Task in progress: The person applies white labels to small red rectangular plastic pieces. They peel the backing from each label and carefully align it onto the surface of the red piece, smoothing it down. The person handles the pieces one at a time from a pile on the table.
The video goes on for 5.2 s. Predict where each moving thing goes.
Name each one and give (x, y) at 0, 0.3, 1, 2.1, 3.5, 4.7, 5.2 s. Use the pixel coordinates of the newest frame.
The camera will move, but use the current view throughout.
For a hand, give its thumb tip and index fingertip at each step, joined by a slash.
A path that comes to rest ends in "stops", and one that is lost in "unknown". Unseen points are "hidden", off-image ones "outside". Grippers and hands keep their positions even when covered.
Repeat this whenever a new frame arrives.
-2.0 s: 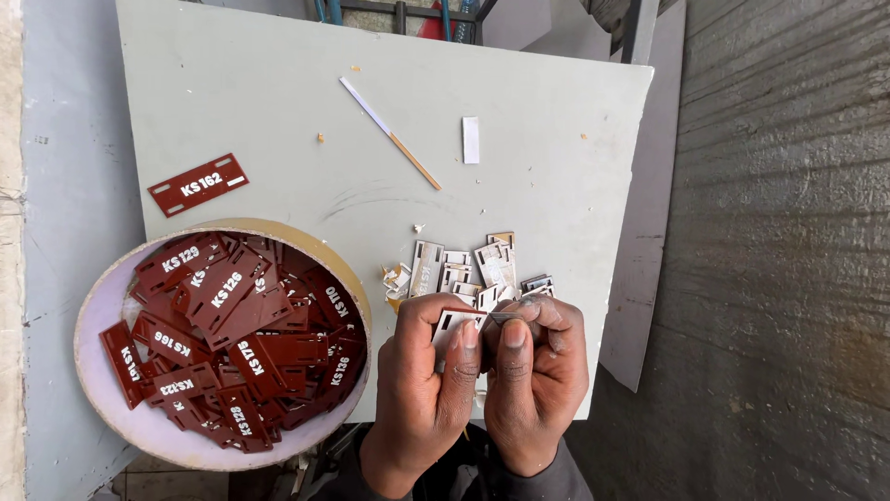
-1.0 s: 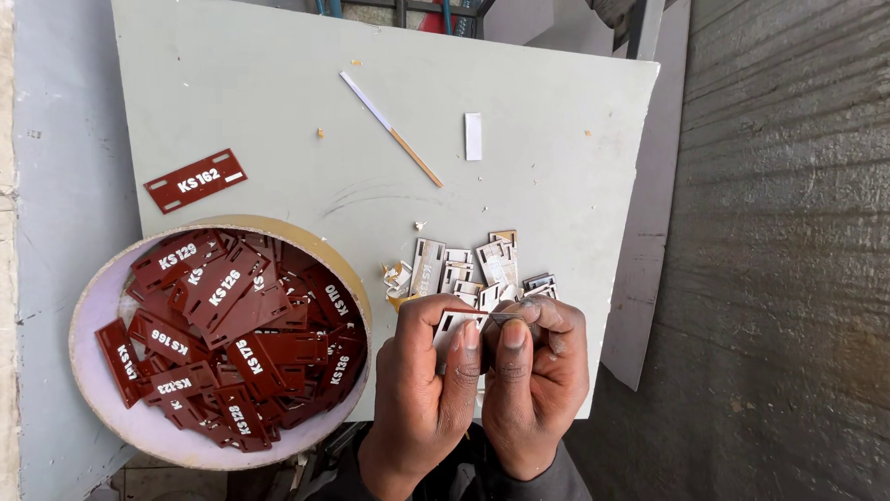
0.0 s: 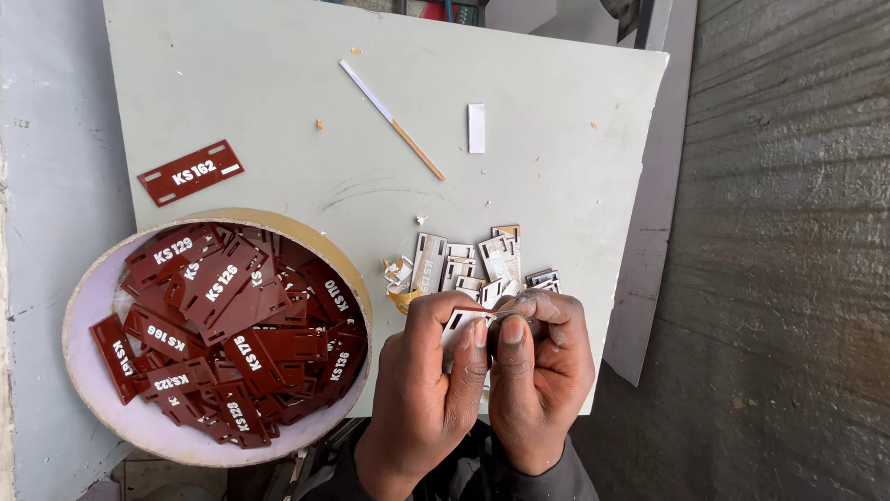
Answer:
red plastic tag marked KS 142: (459, 333) (463, 332) (469, 319) (424, 299) (404, 339) (365, 326) (379, 332)
small metal scraper blade: (506, 313) (508, 311) (503, 301) (506, 283) (490, 293) (438, 340) (460, 348)
strip of tan and white backing paper: hidden hidden hidden (434, 307) (431, 346) (391, 303) (397, 308)
left hand: (477, 330)/(474, 306) (482, 329)/(479, 306) (473, 325)/(482, 301) (404, 305)/(455, 270) (381, 290)/(413, 308) (328, 320)/(376, 300) (344, 319)/(401, 302)
right hand: (517, 325)/(515, 315) (521, 320)/(518, 313) (500, 319)/(506, 317) (513, 307)/(486, 281) (463, 335)/(455, 329) (398, 372)/(413, 359) (416, 369)/(411, 353)

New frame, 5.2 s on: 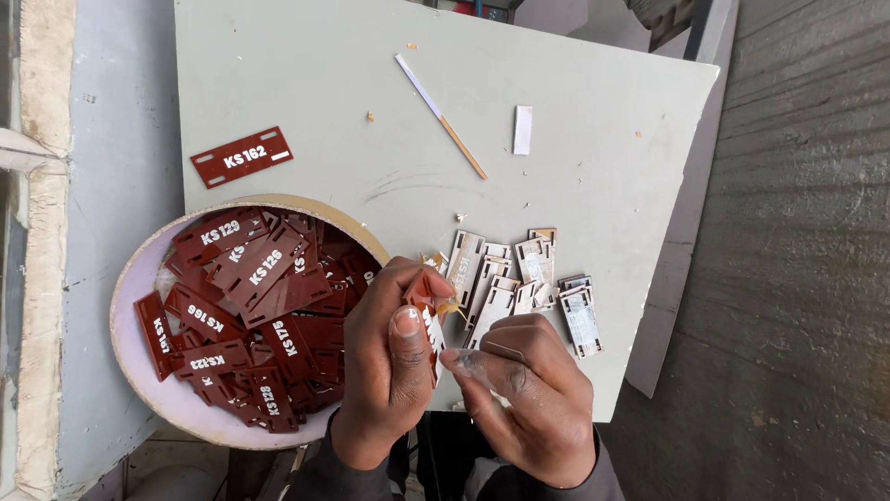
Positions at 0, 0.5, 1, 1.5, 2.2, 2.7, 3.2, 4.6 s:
red plastic tag marked KS 142: (428, 327) (429, 340) (424, 334) (436, 331) (462, 346) (452, 336) (449, 338) (480, 332)
small metal scraper blade: (503, 348) (483, 344) (583, 294) (504, 330) (626, 309) (597, 284) (623, 296) (567, 326)
strip of tan and white backing paper: (446, 305) (441, 385) (445, 346) (447, 339) (514, 321) (539, 254) (520, 307) (539, 285)
left hand: (402, 312)/(445, 299) (407, 287)/(453, 328) (402, 283)/(472, 299) (415, 286)/(474, 269) (455, 301)/(503, 305) (441, 304)/(494, 276) (439, 312)/(485, 281) (470, 355)/(499, 313)
right hand: (459, 366)/(455, 350) (456, 393)/(461, 375) (522, 317)/(528, 301) (451, 360)/(464, 339) (556, 304)/(562, 305) (518, 310)/(545, 263) (545, 308)/(560, 317) (490, 329)/(501, 327)

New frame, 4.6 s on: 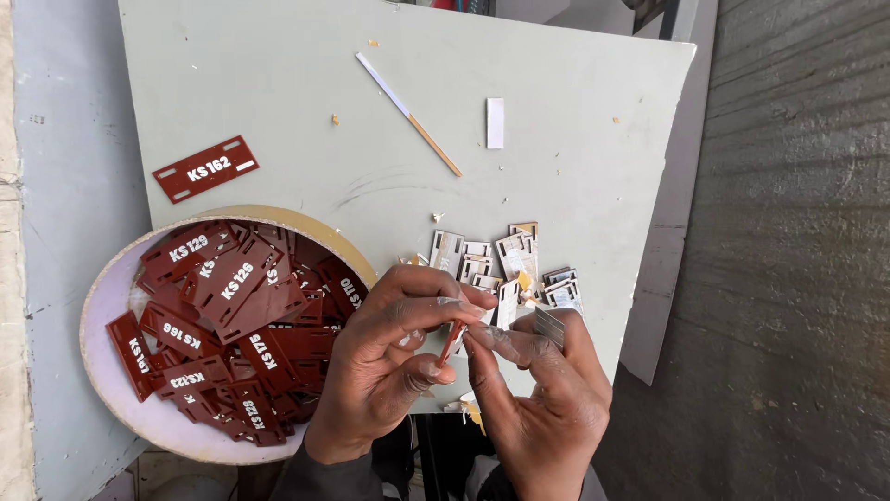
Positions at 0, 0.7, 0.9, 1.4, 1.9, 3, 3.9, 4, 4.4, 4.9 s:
red plastic tag marked KS 142: (453, 340) (446, 344) (440, 344) (435, 344) (437, 345) (379, 339) (387, 340) (386, 340) (382, 348) (397, 341)
small metal scraper blade: (549, 324) (561, 303) (571, 301) (525, 317) hidden (434, 354) (435, 357) (435, 357) (454, 355) (443, 351)
left hand: (441, 365)/(474, 317) (419, 375)/(453, 325) (410, 374)/(441, 324) (399, 371)/(429, 324) (390, 356)/(442, 312) (326, 313)/(404, 298) (342, 322)/(417, 305) (339, 322)/(417, 308) (338, 324)/(415, 314) (354, 319)/(426, 308)
right hand: (472, 332)/(482, 330) (490, 344)/(499, 342) (496, 344)/(518, 351) (464, 377)/(506, 386) (500, 370)/(505, 315) (434, 361)/(451, 345) (431, 350)/(447, 352) (430, 351)/(446, 352) (458, 348)/(475, 343) (449, 357)/(453, 338)

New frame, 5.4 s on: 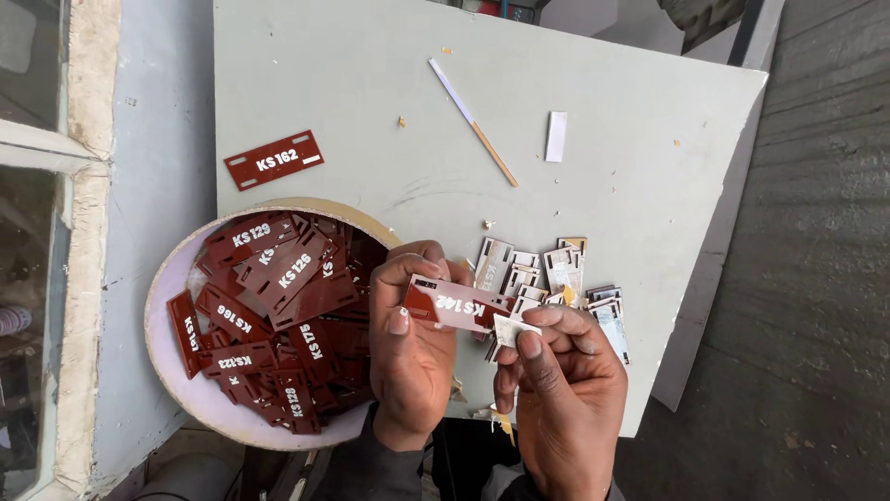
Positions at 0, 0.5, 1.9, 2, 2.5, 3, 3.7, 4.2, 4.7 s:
red plastic tag marked KS 142: (458, 306) (528, 277) (542, 284) (539, 284) (547, 289) (541, 290) (546, 291) stops
small metal scraper blade: (516, 331) (534, 316) (522, 310) (522, 313) (525, 319) (525, 321) (530, 316) (532, 322) (529, 325)
left hand: (400, 314)/(434, 280) (477, 299)/(490, 260) (498, 309)/(527, 267) (490, 306)/(518, 265) (497, 311)/(525, 271) (492, 313)/(518, 272) (497, 316)/(525, 276) stops
right hand: (529, 336)/(529, 322) (539, 328)/(556, 320) (533, 323)/(551, 322) (536, 322)/(551, 322) (540, 328)/(558, 327) (540, 328)/(556, 328) (548, 324)/(562, 324) (547, 330)/(563, 330) (548, 332)/(564, 332)

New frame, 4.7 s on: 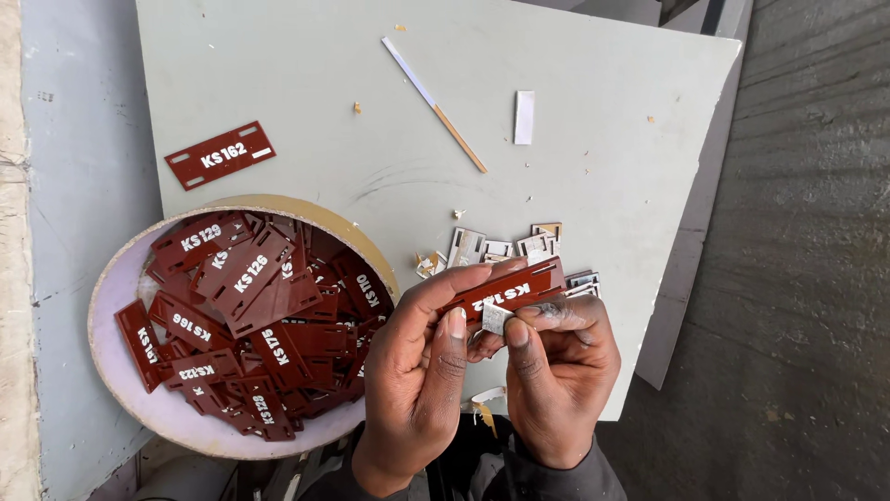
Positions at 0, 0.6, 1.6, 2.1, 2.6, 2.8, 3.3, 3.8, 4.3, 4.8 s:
red plastic tag marked KS 142: (505, 292) (507, 293) (475, 297) (528, 292) (333, 346) (201, 396) stops
small metal scraper blade: (498, 320) (500, 319) (558, 292) hidden hidden hidden (637, 274) (626, 269) (578, 319) (543, 315)
red plastic tag covered in white paper: hidden hidden (504, 328) (504, 328) (504, 328) (504, 328) (491, 309) (461, 301) (486, 349) (493, 334)
left hand: (458, 320)/(486, 274) (459, 320)/(489, 274) (474, 306)/(458, 266) (407, 284)/(421, 289) (260, 424)/(211, 404) (404, 337)/(392, 325) (496, 326)/(468, 306) (459, 301)/(459, 324) (496, 343)/(496, 324) (499, 343)/(508, 329)
right hand: (518, 326)/(534, 325) (519, 327)/(535, 327) (581, 309)/(571, 291) (585, 306)/(580, 311) (432, 339)/(422, 313) (591, 287)/(565, 286) (663, 304)/(639, 261) (630, 285)/(613, 287) (590, 326)/(561, 346) (555, 329)/(547, 315)

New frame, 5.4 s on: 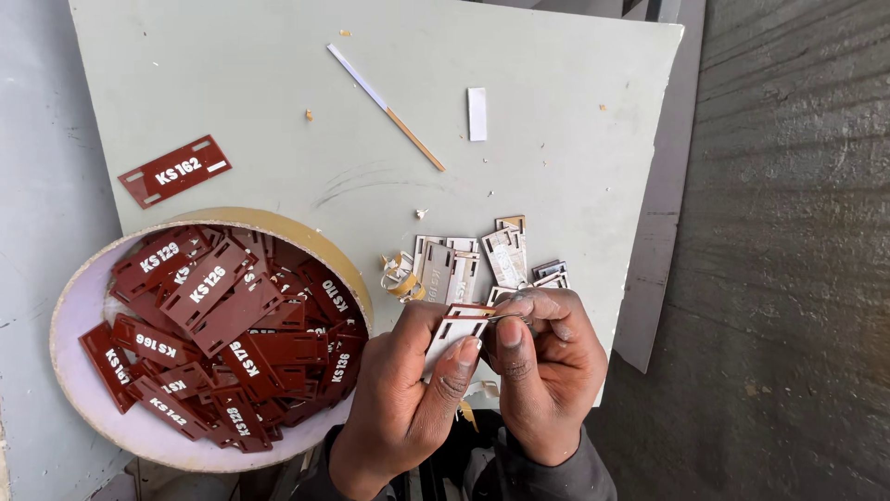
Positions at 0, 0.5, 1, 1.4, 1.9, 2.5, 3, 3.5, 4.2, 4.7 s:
small metal scraper blade: (506, 317) (505, 315) (508, 313) (520, 320) (525, 327) (519, 324) (514, 321) (506, 315) hidden hidden
red plastic tag covered in white paper: (455, 337) (454, 338) (459, 341) (468, 345) (471, 350) (468, 349) (466, 347) (464, 342) (448, 322) (449, 314)
left hand: (469, 348)/(476, 316) (469, 348)/(474, 318) (471, 351)/(475, 323) (475, 359)/(482, 331) (478, 366)/(484, 340) (476, 364)/(479, 339) (473, 362)/(475, 335) (471, 358)/(474, 332) (443, 339)/(465, 303) (444, 336)/(468, 287)
right hand: (510, 328)/(510, 319) (511, 329)/(512, 318) (510, 328)/(509, 327) (516, 330)/(514, 325) (523, 331)/(520, 336) (523, 328)/(513, 326) (515, 330)/(510, 323) (507, 326)/(507, 331) (486, 336)/(487, 334) (528, 297)/(503, 280)

